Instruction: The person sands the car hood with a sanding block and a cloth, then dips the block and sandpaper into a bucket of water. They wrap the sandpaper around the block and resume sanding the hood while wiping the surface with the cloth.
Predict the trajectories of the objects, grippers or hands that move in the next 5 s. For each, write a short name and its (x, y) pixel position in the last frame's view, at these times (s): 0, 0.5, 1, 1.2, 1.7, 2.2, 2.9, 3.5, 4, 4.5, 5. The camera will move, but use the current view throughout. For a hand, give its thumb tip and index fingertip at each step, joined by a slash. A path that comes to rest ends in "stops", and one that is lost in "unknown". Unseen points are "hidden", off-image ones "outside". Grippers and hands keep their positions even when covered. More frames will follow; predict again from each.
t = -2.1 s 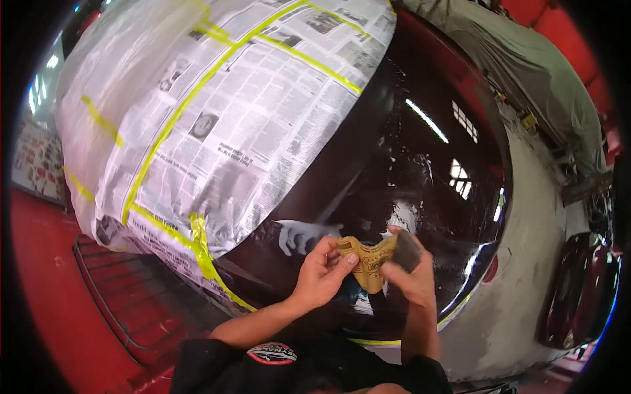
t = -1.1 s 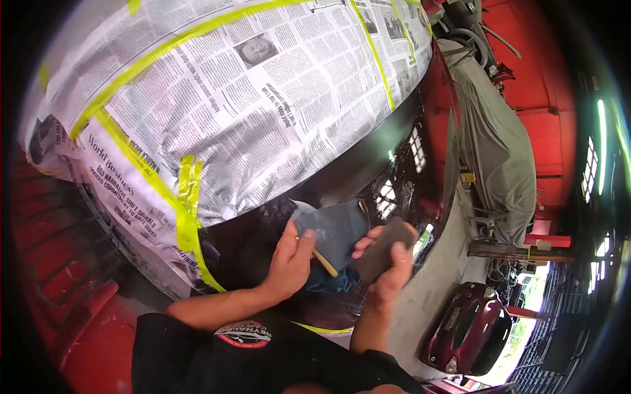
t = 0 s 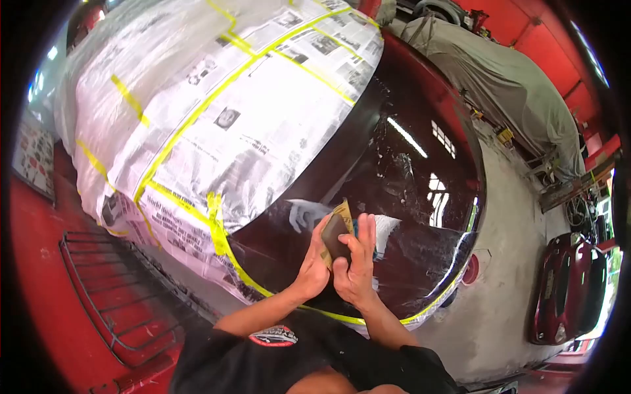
dark gray sanding block: (336, 238) (345, 246) (379, 254) (410, 240) (401, 229) (394, 227) (282, 211) (288, 197) (301, 176) (262, 215) (311, 180)
yellow-backed sandpaper sheet: (340, 219) (356, 240) (384, 244) (413, 227) (399, 224) (394, 222) (280, 207) (288, 193) (300, 172) (260, 212) (311, 176)
blue cloth: (352, 246) (352, 246) (352, 246) (352, 246) (307, 226) (305, 214) (284, 279) (285, 279) (288, 287) (293, 292) (288, 284)
left hand: (319, 236)/(329, 214) (333, 236)/(334, 214) (388, 261)/(376, 232) (387, 270)/(383, 230) (305, 240)/(310, 219) (298, 219)/(305, 201) (284, 281)/(286, 269) (284, 286)/(286, 274) (287, 294)/(291, 285) stops
right hand: (336, 251)/(345, 231) (348, 271)/(351, 246) (368, 279)/(383, 263) (397, 253)/(410, 233) (393, 239)/(399, 220) (383, 230)/(391, 217) (287, 205)/(288, 193) (283, 201)/(287, 189) (292, 183)/(297, 175) (264, 208)/(266, 198) (300, 193)/(303, 185)

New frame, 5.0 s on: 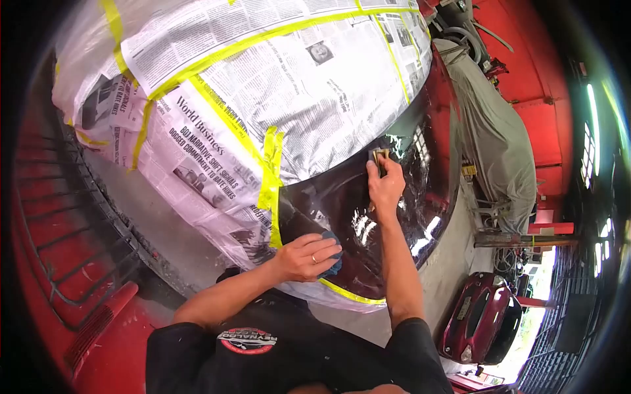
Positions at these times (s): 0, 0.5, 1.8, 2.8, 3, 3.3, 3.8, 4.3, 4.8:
dark gray sanding block: (379, 160) (318, 188) (319, 180) (369, 158) (373, 157) (405, 140) (402, 139) (380, 151) (405, 131)
yellow-backed sandpaper sheet: (381, 156) (316, 185) (318, 175) (369, 154) (373, 153) (408, 138) (402, 136) (379, 148) (406, 128)
blue cloth: (330, 255) (329, 267) (326, 270) (343, 253) (348, 249) (365, 221) (360, 192) (359, 189) (370, 193)
left hand: (322, 264)/(331, 257) (321, 263)/(329, 257) (322, 266)/(326, 261) (320, 267)/(332, 262) (319, 267)/(333, 259) (326, 251)/(336, 239) (329, 247)/(335, 239) stops
right hand: (363, 166)/(368, 159) (314, 194)/(318, 179) (312, 190)/(318, 173) (367, 162)/(372, 153) (363, 168)/(366, 163) (396, 144)/(401, 141) (391, 143)/(396, 137) (381, 149)/(386, 141) (401, 129)/(405, 124)

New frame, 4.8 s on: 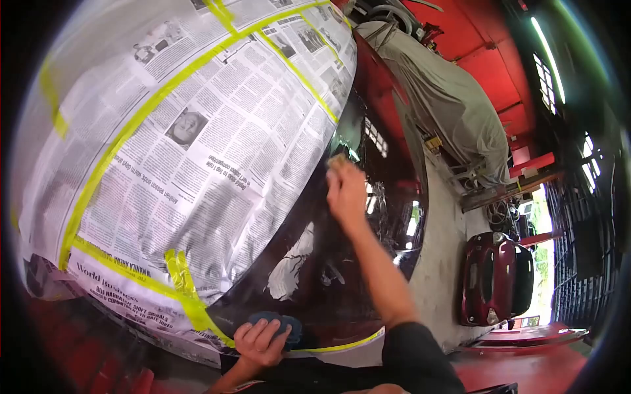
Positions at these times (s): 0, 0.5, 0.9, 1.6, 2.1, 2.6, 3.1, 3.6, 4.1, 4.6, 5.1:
dark gray sanding block: (337, 164) (354, 113) (357, 107) (329, 187) (344, 136) (422, 166) (358, 151) (361, 101) (354, 125) (333, 172) (345, 143)
yellow-backed sandpaper sheet: (337, 161) (356, 110) (359, 105) (326, 185) (343, 133) (424, 158) (359, 148) (364, 100) (353, 121) (332, 169) (344, 139)
blue cloth: (281, 329) (277, 330) (273, 331) (271, 331) (273, 330) (365, 127) (310, 302) (298, 306) stops
left hand: (282, 339)/(287, 329) (279, 331)/(280, 329) (274, 329)/(273, 330) (289, 340)/(271, 330) (283, 339)/(274, 331) (360, 131)/(367, 117) (309, 314)/(321, 291) (303, 318)/(299, 306) (302, 319)/(300, 305) (295, 310)/(298, 311) (299, 310)/(303, 309)
right hand: (331, 164)/(335, 156) (350, 115)/(354, 110) (352, 110)/(356, 106) (333, 189)/(338, 174) (343, 138)/(347, 129) (419, 166)/(422, 157) (355, 159)/(359, 146) (357, 105)/(359, 100) (350, 132)/(352, 124) (333, 171)/(335, 159) (344, 146)/(345, 137)

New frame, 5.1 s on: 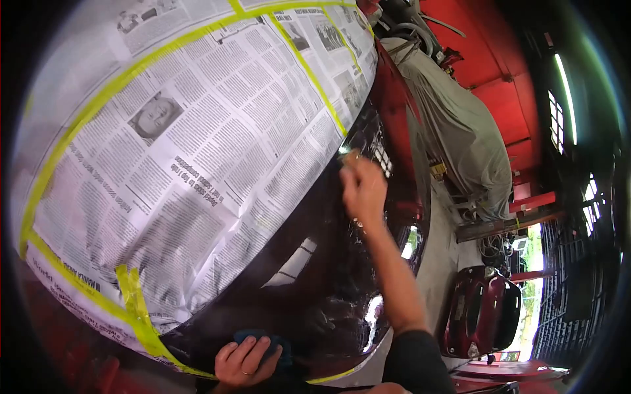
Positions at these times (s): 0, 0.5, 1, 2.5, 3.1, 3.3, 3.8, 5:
dark gray sanding block: (351, 161) (363, 130) (357, 138) (351, 147) (356, 139) (341, 180) (346, 158) (336, 236)
yellow-backed sandpaper sheet: (351, 157) (366, 126) (358, 134) (352, 142) (358, 135) (341, 176) (346, 154) (331, 245)
left hand: (270, 349)/(274, 350) (268, 350)/(276, 350) (268, 347)/(273, 349) (269, 349)/(277, 349) (269, 356)/(276, 350) (269, 355)/(277, 350) (263, 346)/(268, 350) (275, 363)/(273, 346)
right hand: (350, 164)/(352, 154) (355, 140)/(361, 133) (349, 146)/(354, 138) (342, 151)/(344, 142) (346, 146)/(350, 138) (336, 179)/(342, 168) (346, 165)/(349, 150) (334, 260)/(332, 228)

